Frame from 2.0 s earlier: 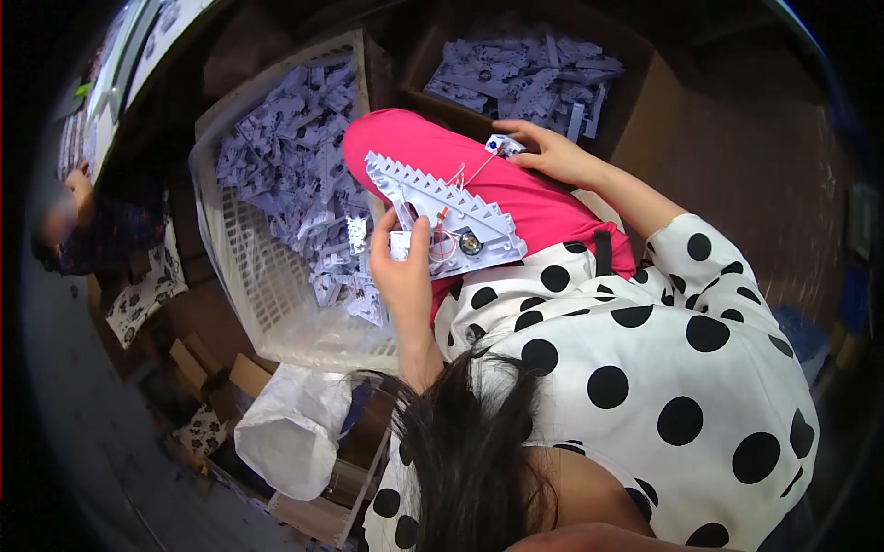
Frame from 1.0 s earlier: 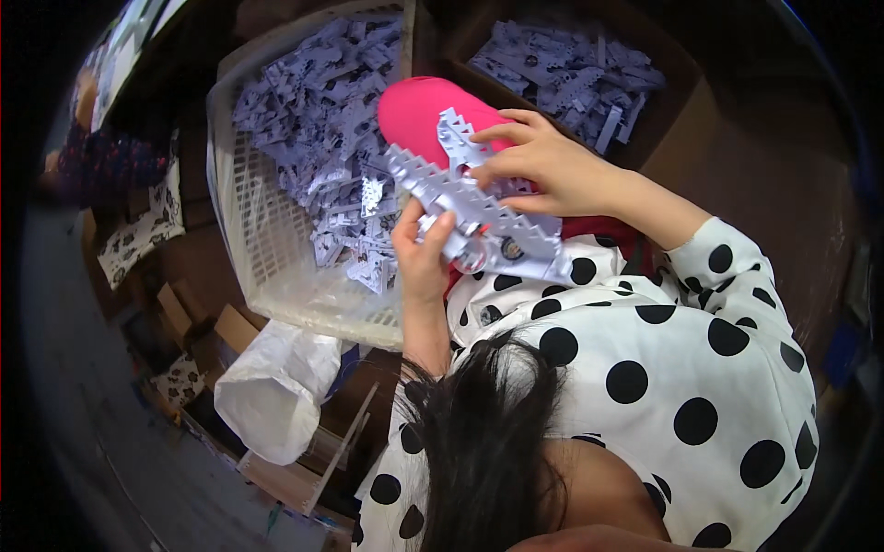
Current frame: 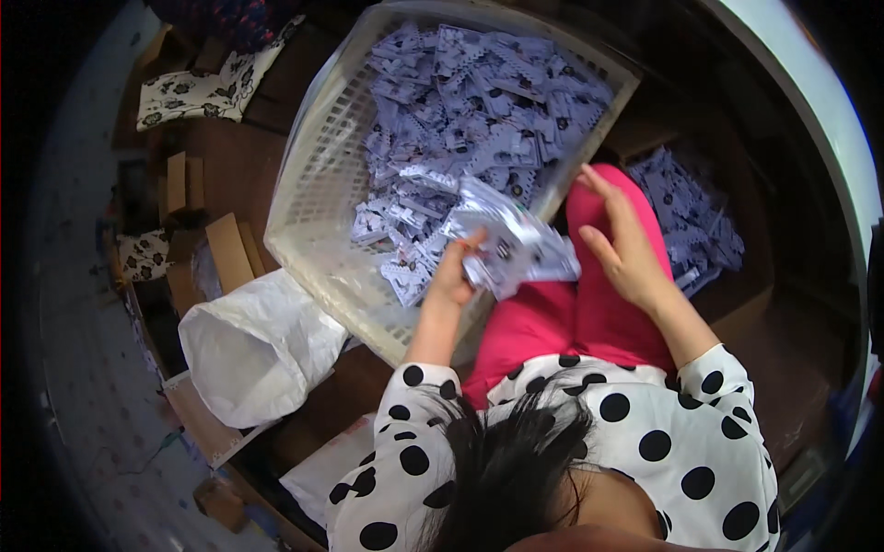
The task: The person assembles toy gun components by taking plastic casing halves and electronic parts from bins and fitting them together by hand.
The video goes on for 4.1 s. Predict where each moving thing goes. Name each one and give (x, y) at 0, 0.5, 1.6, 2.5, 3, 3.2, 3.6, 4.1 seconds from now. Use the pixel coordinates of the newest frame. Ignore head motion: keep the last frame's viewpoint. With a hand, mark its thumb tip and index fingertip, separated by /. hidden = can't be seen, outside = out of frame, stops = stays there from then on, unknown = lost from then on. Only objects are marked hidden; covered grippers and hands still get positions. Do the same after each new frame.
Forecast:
stack of white toy gun casings with wires: (504, 241) (402, 126) (407, 133) (410, 120) (405, 121) (410, 117) (408, 119) (405, 131)
left hand: (469, 234)/(486, 230) (392, 128)/(394, 131) (401, 169)/(383, 161) (399, 142)/(385, 124) (396, 138)/(380, 118) (409, 134)/(385, 119) (406, 132)/(394, 128) (383, 152)/(378, 149)
right hand: (582, 230)/(590, 171) (576, 176)/(590, 136) (659, 239)/(667, 218) (664, 229)/(662, 216) (653, 228)/(656, 212) (651, 226)/(654, 210) (651, 226)/(653, 210) (660, 217)/(659, 206)

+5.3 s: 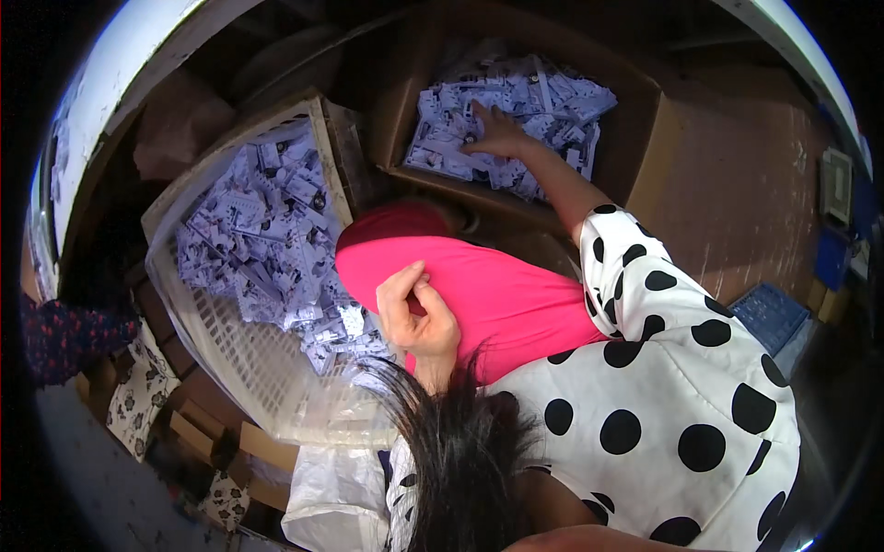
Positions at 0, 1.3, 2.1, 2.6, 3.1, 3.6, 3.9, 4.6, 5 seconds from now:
white serrated casing half with wires: hidden (424, 290) (435, 314) (437, 320) (436, 319) (434, 319) (435, 319) (450, 349) (466, 359)
white serrated casing half with wires: hidden hidden hidden hidden (451, 119) (440, 119) (440, 113) (425, 360) (428, 335)
left hand: (417, 280)/(417, 266) (379, 353)/(355, 306) (408, 375)/(403, 333) (403, 364)/(391, 327) (402, 360)/(396, 325) (401, 361)/(393, 326) (403, 359)/(394, 323) (411, 350)/(376, 322) (401, 367)/(384, 329)
right hand: (464, 150)/(477, 102) (532, 384)/(525, 368) (451, 385)/(436, 375) (485, 132)/(484, 112) (409, 154)/(454, 122) (413, 145)/(456, 109) (424, 132)/(463, 102) (452, 379)/(376, 347) (436, 375)/(405, 313)

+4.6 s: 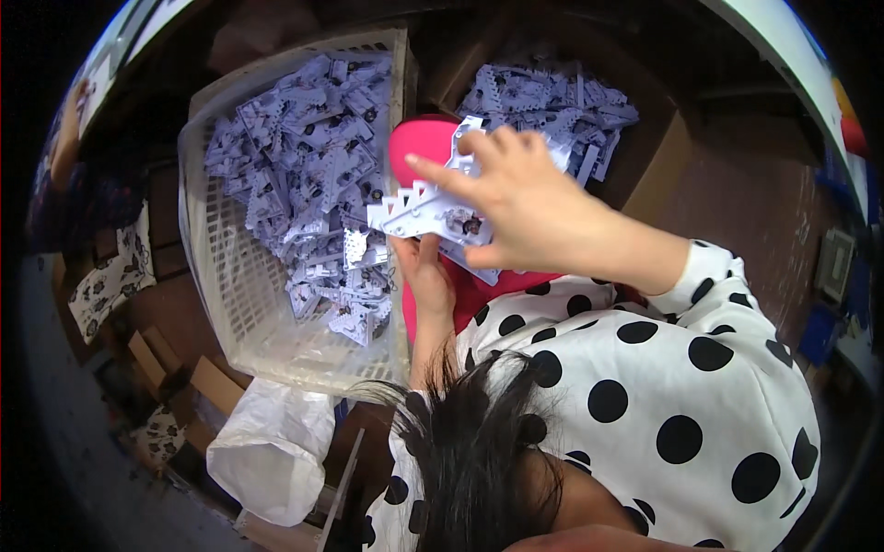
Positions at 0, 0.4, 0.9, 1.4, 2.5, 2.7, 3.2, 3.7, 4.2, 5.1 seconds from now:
white serrated casing half with wires: (467, 241) (480, 254) (467, 262) (469, 271) (353, 265) (307, 223) (310, 187) hidden hidden hidden
white serrated casing half with wires: (456, 204) (456, 205) (466, 182) (451, 208) (335, 248) (296, 212) (304, 173) hidden hidden hidden
left hand: (431, 226)/(404, 200) (417, 237)/(410, 204) (442, 209)/(436, 197) (406, 243)/(397, 206) (320, 273)/(328, 257) (286, 237)/(288, 228) (290, 186)/(294, 193) (316, 194)/(297, 196) (452, 148)/(442, 134) (451, 143)/(451, 133)
right hand: (473, 238)/(424, 158) (450, 251)/(448, 166) (463, 229)/(473, 135) (449, 252)/(446, 164) (426, 188)/(413, 135) (415, 192)/(394, 141) (409, 195)/(391, 141) (400, 197)/(393, 142) (526, 100)/(545, 96) (508, 115)/(519, 106)

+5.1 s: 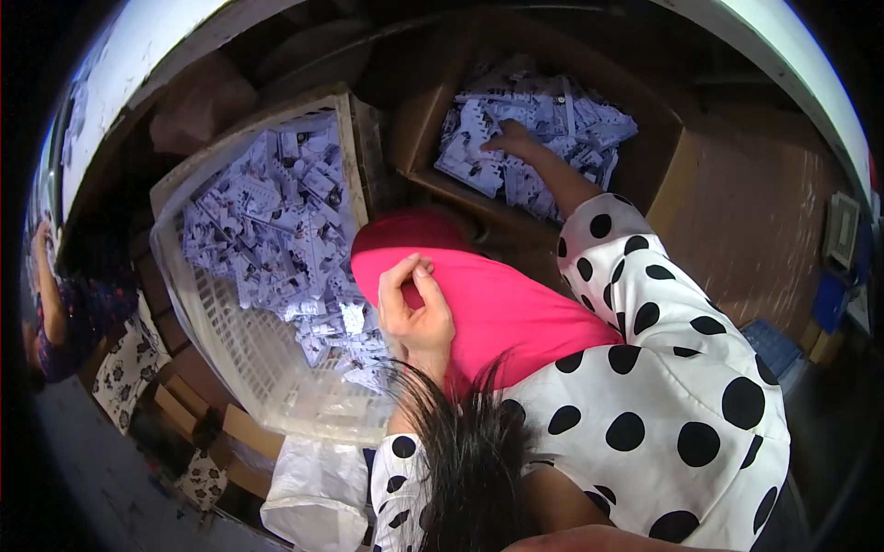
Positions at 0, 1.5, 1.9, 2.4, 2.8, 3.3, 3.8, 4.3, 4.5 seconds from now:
white serrated casing half: (472, 149) (278, 248) hidden hidden hidden hidden hidden hidden hidden
stack of white toy gun casings with wires: hidden hidden hidden hidden hidden (490, 132) (491, 132) (469, 135) (472, 132)
left hand: (416, 267)/(414, 255) (422, 263)/(407, 258) (405, 280)/(399, 269) (412, 276)/(408, 266) (405, 281)/(397, 267) (409, 276)/(403, 262) (420, 268)/(415, 258) (404, 282)/(398, 270) (406, 280)/(400, 268)
right hand: (482, 149)/(493, 132) (290, 260)/(297, 220) (566, 91)/(562, 89) (551, 95)/(574, 89) (518, 95)/(532, 102) (533, 107)/(544, 107) (510, 130)/(518, 128) (473, 133)/(477, 130) (477, 141)/(476, 130)

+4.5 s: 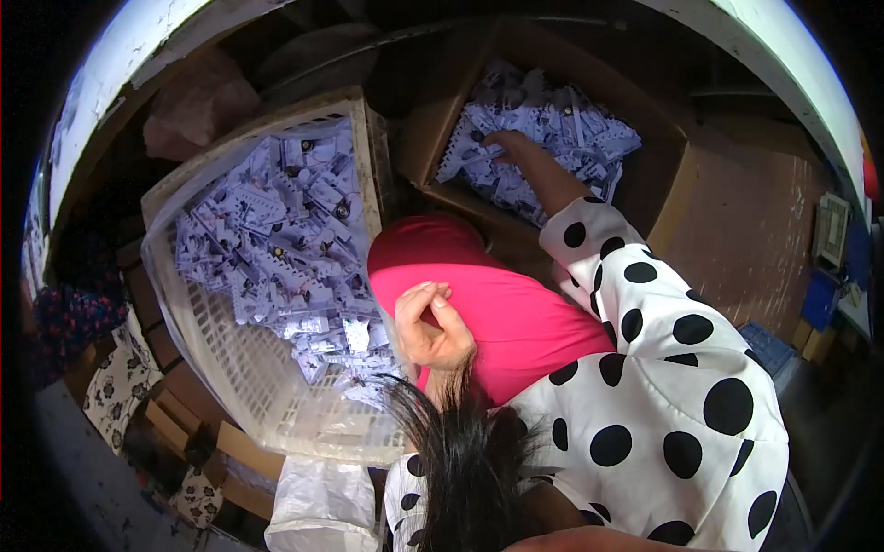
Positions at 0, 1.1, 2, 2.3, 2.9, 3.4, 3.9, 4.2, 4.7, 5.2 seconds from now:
stack of white toy gun casings with wires: (475, 145) (330, 382) (229, 296) (241, 300) hidden hidden hidden hidden hidden hidden
stack of white toy gun casings with wires: hidden hidden hidden hidden (607, 138) (582, 130) (582, 126) (597, 135) (621, 211) (536, 397)
left hand: (432, 296)/(427, 285) (365, 378)/(286, 347) (253, 274)/(227, 305) (237, 320)/(231, 340) (288, 349)/(294, 346) (325, 384)/(328, 379) (311, 369)/(306, 367) (309, 368)/(304, 367) (383, 309)/(380, 267) (425, 404)/(411, 374)
right hand: (480, 154)/(478, 142) (381, 356)/(362, 328) (267, 319)/(278, 303) (273, 281)/(277, 271) (589, 151)/(609, 148) (536, 113)/(553, 91) (583, 127)/(604, 123) (617, 130)/(610, 126) (667, 205)/(646, 185) (558, 391)/(539, 340)

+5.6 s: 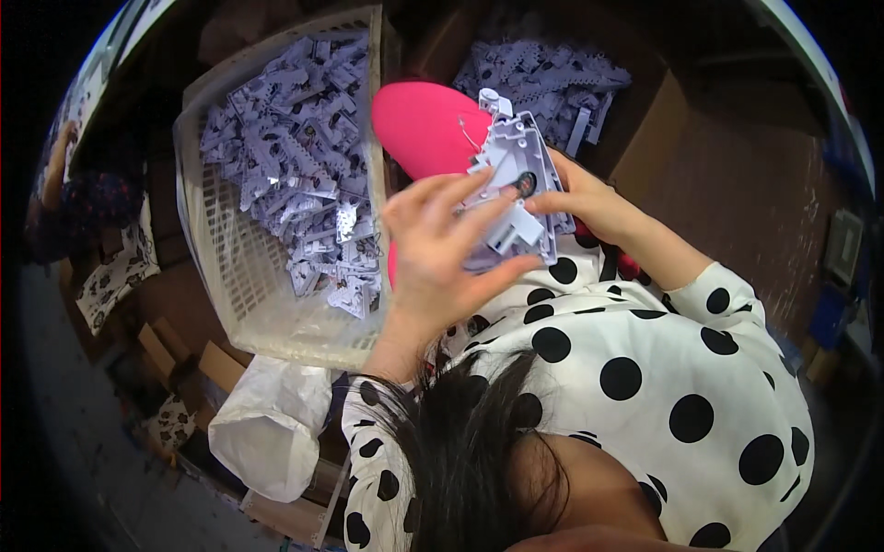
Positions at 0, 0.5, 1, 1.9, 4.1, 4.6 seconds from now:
stack of white toy gun casings with wires: (514, 200) (509, 235) (515, 241) (484, 239) hidden hidden
left hand: (490, 222)/(490, 176) (483, 140)/(503, 110) (457, 194)/(418, 156) (502, 256)/(475, 202) (323, 233)/(306, 226) (320, 261)/(302, 252)
right hand: (528, 205)/(508, 148) (547, 239)/(523, 159) (560, 227)/(523, 159) (523, 216)/(490, 157) (578, 104)/(592, 123) (547, 97)/(575, 99)

